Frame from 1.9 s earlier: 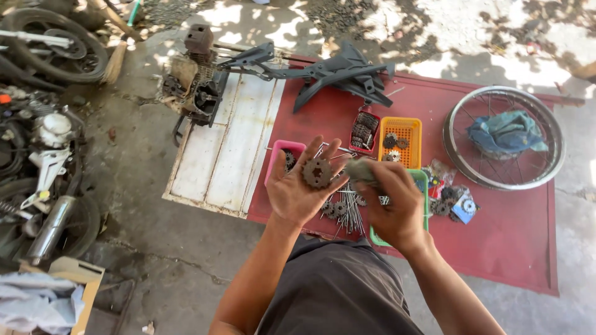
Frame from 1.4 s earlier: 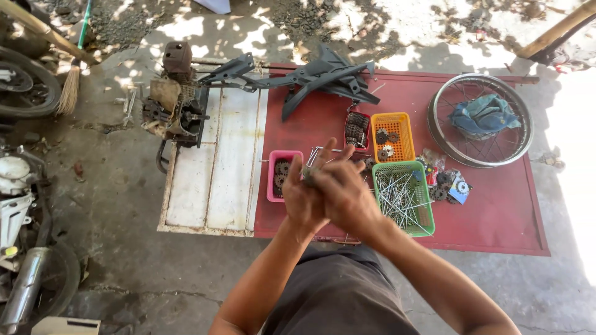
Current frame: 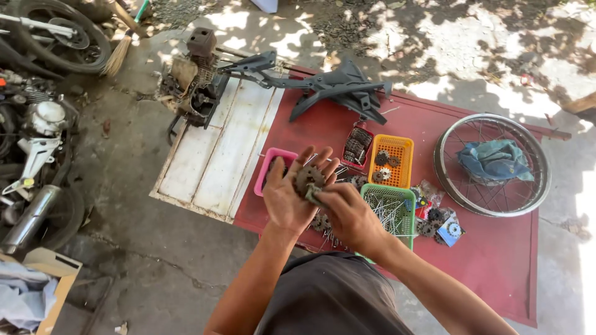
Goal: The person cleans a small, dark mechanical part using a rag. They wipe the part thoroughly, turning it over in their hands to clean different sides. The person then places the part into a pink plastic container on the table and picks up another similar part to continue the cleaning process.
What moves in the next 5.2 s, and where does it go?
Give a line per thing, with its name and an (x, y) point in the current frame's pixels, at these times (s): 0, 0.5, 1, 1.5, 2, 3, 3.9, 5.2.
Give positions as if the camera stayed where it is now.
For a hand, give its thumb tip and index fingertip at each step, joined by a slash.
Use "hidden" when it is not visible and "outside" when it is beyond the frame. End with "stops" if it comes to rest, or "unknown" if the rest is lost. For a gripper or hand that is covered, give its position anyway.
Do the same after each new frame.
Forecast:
gray-green rag: (316, 195) (316, 175) (329, 173) (351, 177) (330, 185) (333, 182) (304, 189) (337, 191)
small dark metal sprocket: (308, 181) (278, 169) (281, 174) (321, 194) (287, 179) (291, 165) (274, 172) (306, 188)
left hand: (276, 160)/(308, 147) (274, 154)/(276, 151) (298, 173)/(300, 168) (339, 197)/(338, 186) (290, 167)/(298, 163) (300, 153)/(304, 152) (284, 160)/(282, 161) (307, 176)/(312, 176)
right hand: (323, 202)/(313, 195) (307, 179)/(304, 177) (314, 176)/(318, 180) (341, 184)/(338, 190) (312, 188)/(315, 189) (326, 181)/(327, 182) (294, 185)/(295, 179) (336, 187)/(331, 183)

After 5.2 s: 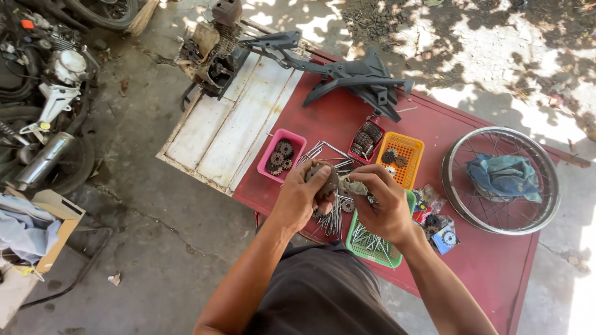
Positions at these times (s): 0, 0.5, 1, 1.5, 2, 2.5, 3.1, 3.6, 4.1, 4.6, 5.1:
gray-green rag: (354, 187) (318, 172) (297, 169) (329, 175) (322, 170) (306, 165) (337, 164) (325, 170) (313, 153) (313, 169) (327, 173)
small dark metal sprocket: (322, 180) (298, 159) (283, 155) (308, 160) (300, 164) (279, 148) (300, 155) (302, 162) (288, 146) (298, 149) (306, 157)
left hand: (326, 168)/(330, 168) (304, 150)/(308, 156) (290, 146)/(288, 150) (310, 148)/(319, 147) (304, 153)/(310, 154) (283, 136)/(287, 137) (301, 142)/(307, 144) (312, 155)/(315, 157) (291, 136)/(295, 137) (304, 141)/(310, 136) (311, 149)/(315, 145)
right hand: (354, 183)/(350, 178) (316, 167)/(313, 162) (291, 164)/(292, 162) (328, 167)/(322, 160) (321, 167)/(315, 160) (301, 158)/(302, 157) (330, 164)/(328, 159) (329, 167)/(321, 162) (308, 153)/(308, 146) (321, 161)/(310, 157) (327, 166)/(321, 161)

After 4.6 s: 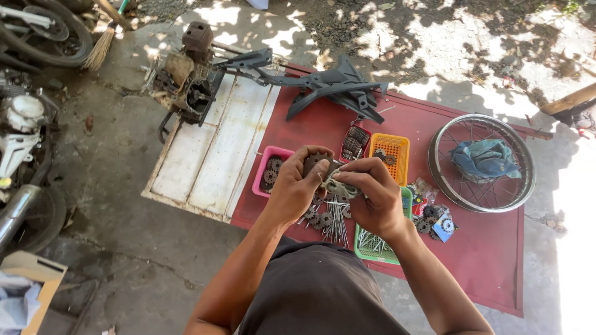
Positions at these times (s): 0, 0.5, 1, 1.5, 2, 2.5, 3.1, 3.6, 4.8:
gray-green rag: (341, 187) (356, 189) (348, 169) (340, 182) (371, 192) (363, 193) (310, 176) (332, 186) (367, 177)
small dark metal sprocket: (319, 169) (324, 175) (307, 167) (310, 167) (340, 176) (334, 179) (299, 165) (302, 168) (326, 168)
left hand: (324, 161)/(328, 154) (329, 167)/(330, 162) (308, 156)/(309, 152) (319, 159)/(320, 153) (343, 167)/(347, 163) (341, 171)/(342, 170) (303, 159)/(305, 159) (304, 157)/(305, 155) (328, 161)/(326, 156)
right hand: (346, 178)/(335, 177) (354, 183)/(349, 178) (348, 166)/(342, 161) (341, 174)/(336, 174) (383, 185)/(367, 183) (367, 190)/(360, 184) (313, 171)/(305, 166) (335, 180)/(328, 179) (371, 173)/(362, 170)

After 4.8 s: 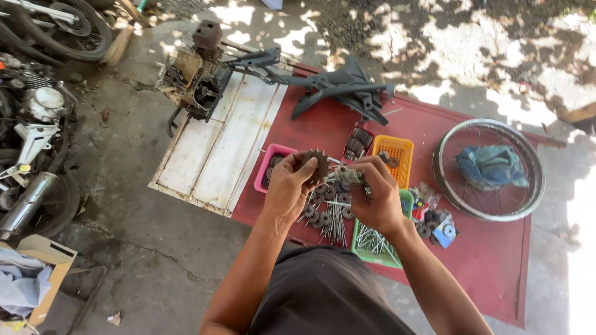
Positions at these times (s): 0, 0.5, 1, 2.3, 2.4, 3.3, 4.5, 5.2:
gray-green rag: (350, 177) (327, 164) (310, 168) (294, 179) (296, 180) (307, 181) (291, 194) (317, 210)
small dark metal sprocket: (313, 167) (287, 156) (303, 173) (312, 168) (309, 170) (313, 175) (282, 205) (306, 208)
left hand: (315, 160)/(314, 156) (281, 147)/(280, 146) (265, 155)/(308, 146) (278, 142)/(318, 142) (296, 154)/(313, 147) (281, 146)/(317, 127) (286, 205)/(285, 201) (306, 208)/(308, 206)
right hand: (354, 173)/(345, 170) (319, 167)/(322, 161) (334, 178)/(315, 158) (304, 183)/(295, 174) (304, 185)/(296, 177) (328, 191)/(307, 172) (282, 199)/(289, 199) (311, 211)/(316, 210)

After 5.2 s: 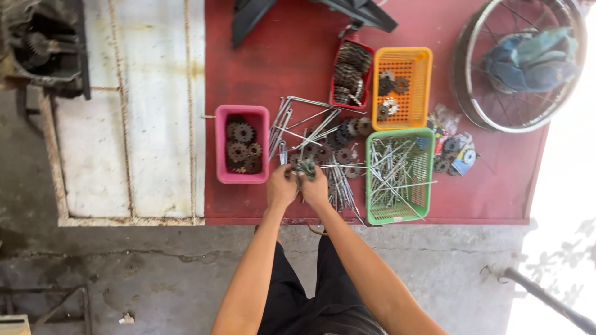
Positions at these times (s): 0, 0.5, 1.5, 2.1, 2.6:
gray-green rag: (306, 168) (327, 146) (394, 180) (378, 243) (417, 271)
small dark metal sprocket: hidden (301, 144) (340, 177) (363, 263) (420, 256)
left hand: (294, 174)/(293, 167) (308, 155)/(308, 137) (331, 154)/(343, 146) (321, 239)/(400, 209) (377, 246)/(459, 195)
right hand: (301, 173)/(305, 167) (322, 150)/(329, 144) (390, 192)/(399, 167) (391, 250)/(378, 240) (434, 271)/(414, 279)

